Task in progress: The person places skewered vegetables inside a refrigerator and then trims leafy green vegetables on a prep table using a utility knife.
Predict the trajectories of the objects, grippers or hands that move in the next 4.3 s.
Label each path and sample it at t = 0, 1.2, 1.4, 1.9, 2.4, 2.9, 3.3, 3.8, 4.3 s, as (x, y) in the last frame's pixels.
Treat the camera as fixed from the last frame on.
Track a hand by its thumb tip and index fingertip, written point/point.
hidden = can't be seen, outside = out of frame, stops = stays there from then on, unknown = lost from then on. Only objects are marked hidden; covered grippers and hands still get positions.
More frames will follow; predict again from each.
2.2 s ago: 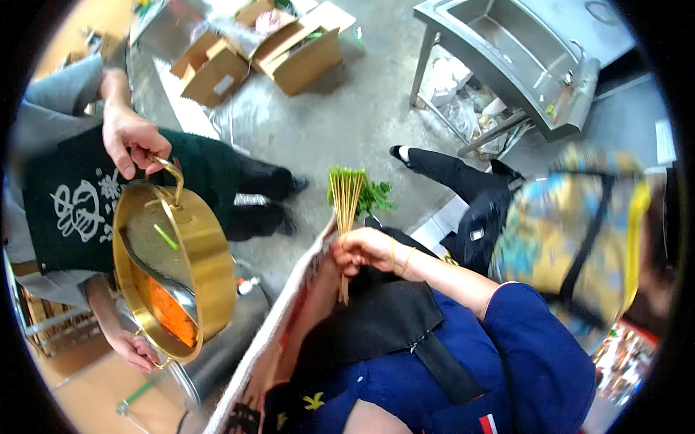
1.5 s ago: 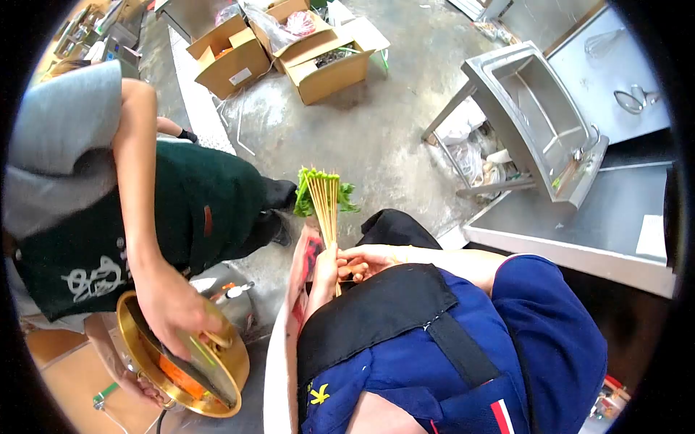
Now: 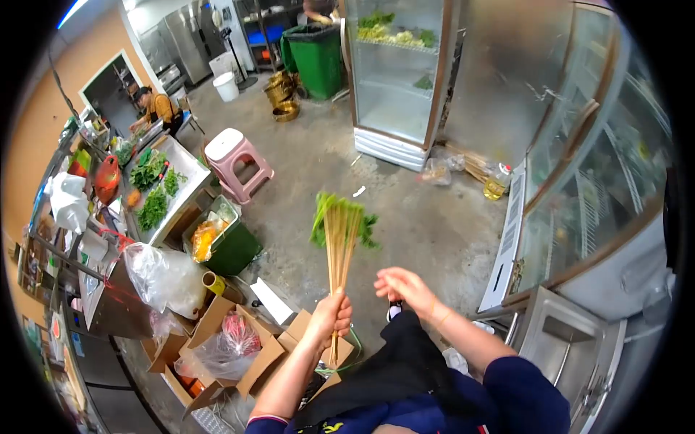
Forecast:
bunch of skewered broad lettuce leaves: (342, 233) (294, 77) (295, 62) (289, 42) (328, 9) outside outside outside outside
glass refrigerator door: (397, 67) (397, 67) (397, 67) (400, 48) (459, 64) (501, 115) (516, 132) (499, 152) (414, 15)
left hand: (339, 286)/(341, 304) (262, 85)/(263, 78) (261, 67)/(263, 61) (263, 43)/(262, 44) (298, 11)/(302, 9) outside outside outside outside
right hand: (383, 279)/(376, 277) (343, 48)/(347, 49) (340, 40)/(349, 40) (336, 36)/(339, 39) (352, 74)/(351, 79) (408, 137)/(414, 139) (430, 162)/(434, 168) (398, 162)/(402, 168) (411, 13)/(419, 12)

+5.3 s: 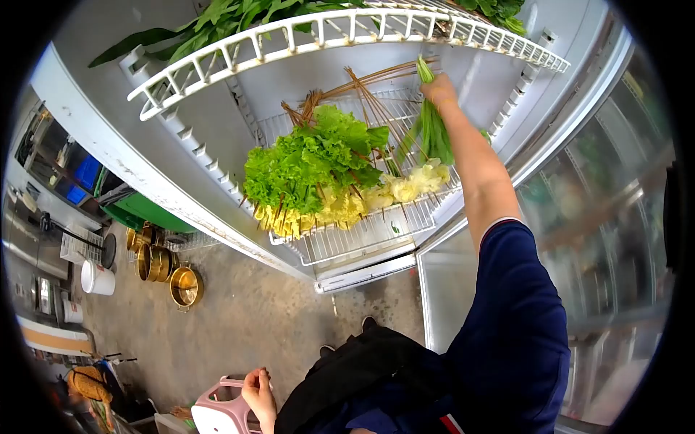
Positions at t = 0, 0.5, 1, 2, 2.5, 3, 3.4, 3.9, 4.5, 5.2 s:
glass refrigerator door: (586, 244) (586, 244) (586, 244) (586, 244) (586, 244) (371, 329) hidden hidden hidden outside
bunch of skewered narrow green leaves: (432, 119) (434, 122) (428, 129) (361, 321) (361, 321) (361, 321) hidden hidden hidden hidden
left hand: (261, 371)/(264, 372) (264, 378)/(262, 376) (278, 373)/(276, 372) outside outside outside outside outside outside outside
right hand: (423, 86)/(435, 79) (415, 96)/(426, 96) (415, 93)/(416, 103) (361, 365)/(359, 362) (370, 380)/(366, 376) (362, 348)/(356, 339) outside outside outside outside

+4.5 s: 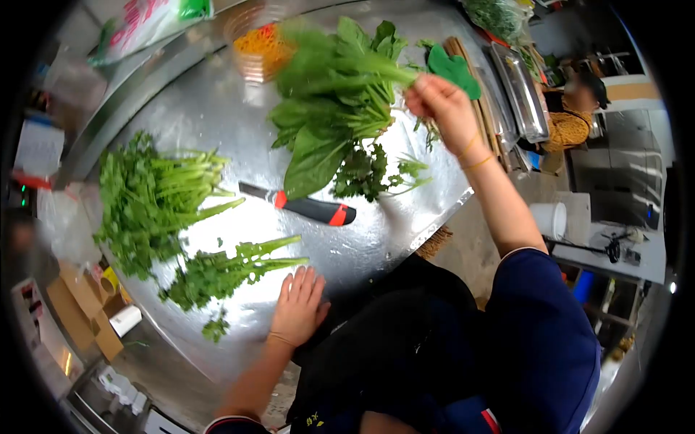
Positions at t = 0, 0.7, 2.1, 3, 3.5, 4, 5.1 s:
orange and black utility knife: (304, 206) (287, 204) (390, 246) (405, 239) (394, 246) (420, 192) (376, 231)
small spinach plant: (342, 63) (341, 345) (389, 325) (376, 311) (373, 321) (375, 310) (336, 250)
left hand: (326, 306)/(320, 278) (360, 339)/(347, 328) (424, 297)/(416, 279) (425, 290)/(429, 289) (422, 290)/(426, 283) (438, 289)/(454, 288) (378, 272)/(376, 268)
right hand: (416, 87)/(403, 82) (338, 258)/(333, 241) (434, 275)/(438, 273) (445, 284)/(454, 267) (437, 283)/(445, 267) (437, 228)/(435, 216) (383, 267)/(382, 251)

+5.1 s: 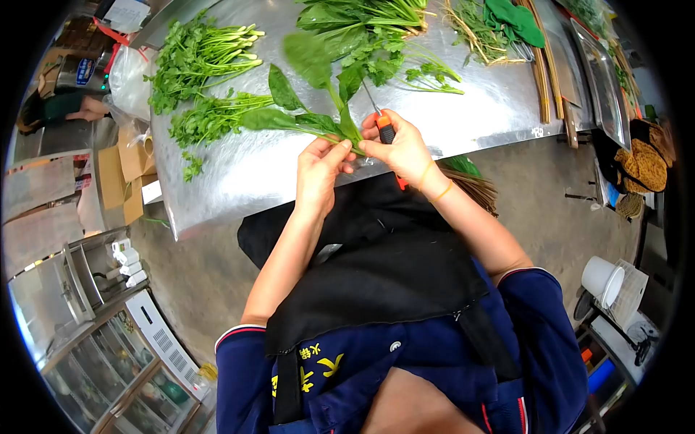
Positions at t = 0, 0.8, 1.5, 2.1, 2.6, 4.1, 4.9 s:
orange and black utility knife: (386, 132) (373, 128) (352, 115) (401, 153) (392, 154) (494, 125) (524, 101)
small spinach plant: (315, 109) (316, 108) (315, 106) (315, 106) (313, 106) (263, 48) (263, 48)
left hand: (347, 141)/(349, 140) (346, 137)/(347, 138) (352, 148)/(349, 135) (358, 144)/(355, 134) (356, 143)/(354, 134) (403, 10)/(415, 2) outside
right hand: (361, 146)/(365, 127) (353, 143)/(352, 125) (354, 133)/(356, 110) (410, 169)/(391, 144) (408, 167)/(387, 144) (501, 107)/(497, 96) (513, 94)/(517, 88)

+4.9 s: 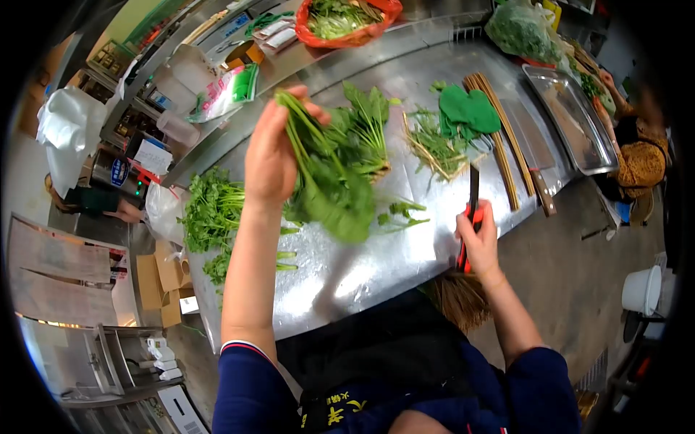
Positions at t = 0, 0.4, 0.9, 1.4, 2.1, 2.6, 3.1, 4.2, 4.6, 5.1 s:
orange and black utility knife: (471, 217) (415, 209) (436, 208) (450, 206) (351, 276) (340, 288) (337, 279) (360, 297) (359, 298) (369, 304)
large spinach plant: (326, 174) (362, 254) (381, 261) (304, 242) (299, 269) (285, 283) (288, 278) stops
left hand: (283, 109)/(306, 92) (391, 199)/(398, 194) (420, 208)/(422, 211) (371, 267)/(386, 242) (330, 293)/(332, 288) (318, 304)/(319, 300) (328, 310)/(327, 307) (335, 297)/(329, 290) stops
right hand: (458, 216)/(463, 206) (420, 218)/(418, 195) (445, 211)/(448, 194) (434, 223)/(437, 205) (339, 295)/(340, 275) (326, 303)/(327, 287) (330, 292)/(334, 276) (369, 305)/(360, 293) (365, 304)/(357, 293) (381, 315)/(373, 301)

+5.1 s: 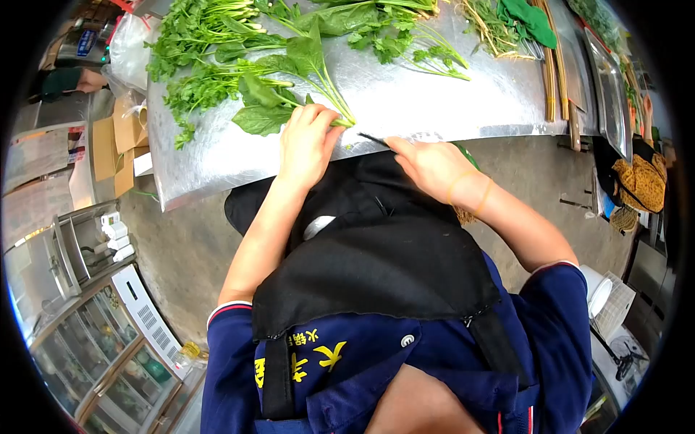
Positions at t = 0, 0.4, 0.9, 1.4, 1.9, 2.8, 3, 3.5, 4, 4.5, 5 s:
orange and black utility knife: (389, 145) (340, 132) (326, 145) (320, 144) (321, 119) (336, 146) (337, 149) (402, 140) (368, 117) (483, 37) outside
large spinach plant: (291, 92) (276, 116) (249, 124) (253, 121) (253, 119) (254, 116) (255, 115) (259, 108) (284, 96) (243, 19) (250, 14)
left hand: (338, 131)/(334, 117) (315, 157)/(310, 159) (298, 156)/(303, 144) (289, 151)/(294, 152) (305, 153)/(296, 143) (309, 148)/(298, 142) (309, 148)/(298, 143) (301, 144)/(308, 124) (332, 127)/(347, 97) (285, 41)/(282, 10) (324, 73)/(331, 60)
right hand: (402, 162)/(393, 143) (337, 148)/(341, 130) (309, 165)/(315, 142) (298, 148)/(306, 133) (307, 135)/(317, 106) (350, 163)/(337, 143) (352, 164)/(337, 144) (401, 154)/(395, 130) (348, 128)/(346, 94) (468, 31)/(474, 29) outside

